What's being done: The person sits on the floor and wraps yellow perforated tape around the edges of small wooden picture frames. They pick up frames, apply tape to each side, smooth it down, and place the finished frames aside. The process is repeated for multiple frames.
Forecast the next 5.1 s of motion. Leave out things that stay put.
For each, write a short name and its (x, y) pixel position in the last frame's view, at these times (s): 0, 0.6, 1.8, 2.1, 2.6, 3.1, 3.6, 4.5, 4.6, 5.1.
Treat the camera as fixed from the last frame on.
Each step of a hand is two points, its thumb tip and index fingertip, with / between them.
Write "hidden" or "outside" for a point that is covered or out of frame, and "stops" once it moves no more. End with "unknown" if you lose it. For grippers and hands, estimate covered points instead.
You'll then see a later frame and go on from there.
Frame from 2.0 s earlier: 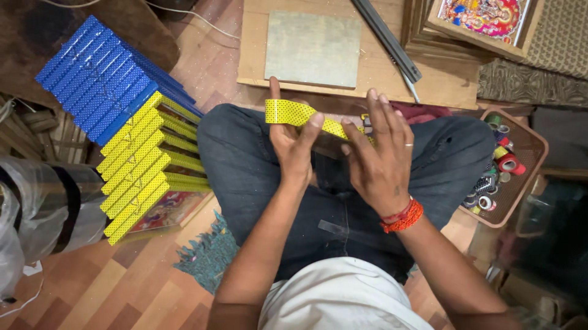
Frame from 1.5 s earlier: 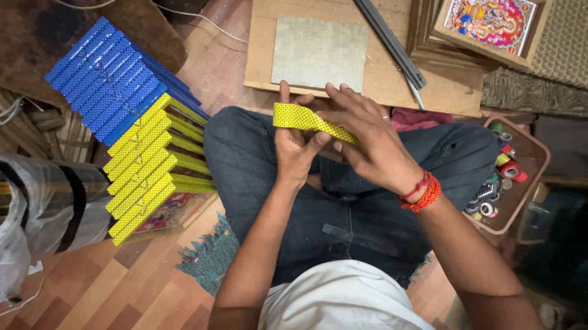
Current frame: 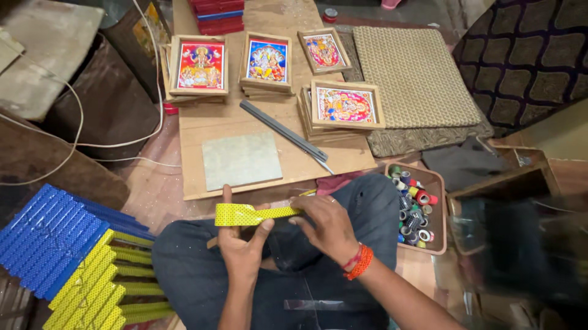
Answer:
small wooden picture frame with blue deity print and yellow-taped edges: (262, 223) (265, 223) (267, 225) (268, 228) (271, 225) (274, 221) (273, 209) stops
roll of yellow dotted tape: (230, 215) (234, 213) (233, 216) (230, 219) (229, 217) (243, 203) (226, 174) (204, 178) (205, 179) (204, 183)
left hand: (272, 221)/(226, 190) (277, 219)/(231, 186) (274, 227)/(231, 190) (275, 227)/(229, 190) (274, 225)/(228, 190) (287, 220)/(245, 175) (243, 185)/(230, 183) (234, 181)/(200, 165) stops
right hand: (292, 221)/(295, 204) (294, 220)/(299, 204) (296, 227)/(304, 220) (294, 227)/(302, 213) (294, 229)/(299, 214) (301, 227)/(304, 212) (305, 216)/(305, 203) (312, 212)/(312, 198) (320, 201)/(318, 188) (326, 198)/(313, 180)

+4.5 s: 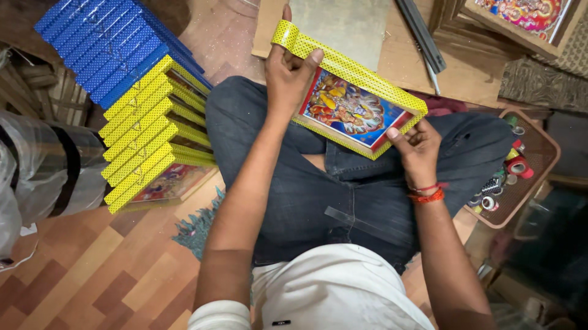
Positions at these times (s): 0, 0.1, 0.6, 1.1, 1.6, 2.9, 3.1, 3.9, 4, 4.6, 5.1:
small wooden picture frame with blue deity print and yellow-taped edges: (351, 106) (351, 106) (350, 109) (349, 109) (351, 105) (347, 121) (347, 125) (345, 124) (346, 124) (356, 123) (355, 119)
roll of yellow dotted tape: (286, 34) (287, 36) (285, 41) (287, 43) (281, 48) (271, 74) (269, 82) (276, 89) (278, 88) (276, 73) (408, 89)
left hand: (320, 54)/(286, 12) (320, 54)/(286, 14) (320, 53)/(282, 12) (311, 51)/(282, 14) (324, 66)/(278, 18) (310, 78)/(268, 45) (306, 84)/(265, 55) (308, 103)/(270, 66) (310, 102)/(271, 64) (326, 93)/(278, 37) (410, 135)/(405, 90)
right hand: (391, 130)/(397, 113) (407, 121)/(412, 105) (419, 122)/(415, 93) (326, 77)/(329, 46) (361, 75)/(372, 77) (398, 153)/(409, 120) (365, 151)/(381, 113) (314, 115)/(302, 86) (326, 119)/(318, 89) (401, 150)/(410, 136) (383, 138)/(387, 126)

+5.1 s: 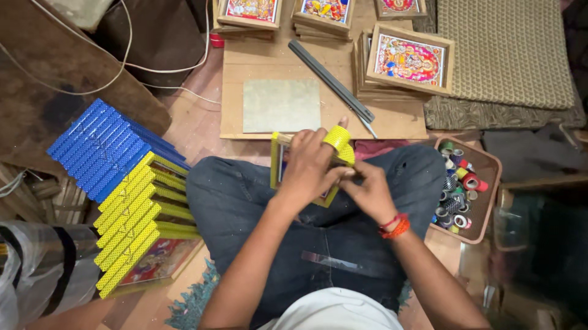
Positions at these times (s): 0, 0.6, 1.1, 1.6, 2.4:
roll of yellow dotted tape: (337, 138) (260, 110) (260, 122) (263, 122) (253, 130)
left hand: (351, 173)/(335, 139) (284, 121)/(262, 93) (287, 128)/(261, 99) (288, 129)/(264, 99) (284, 138)/(251, 109)
right hand: (338, 180)/(339, 170) (341, 169)/(341, 160) (351, 162)/(350, 152) (350, 166)/(337, 137) (302, 141)/(313, 140)

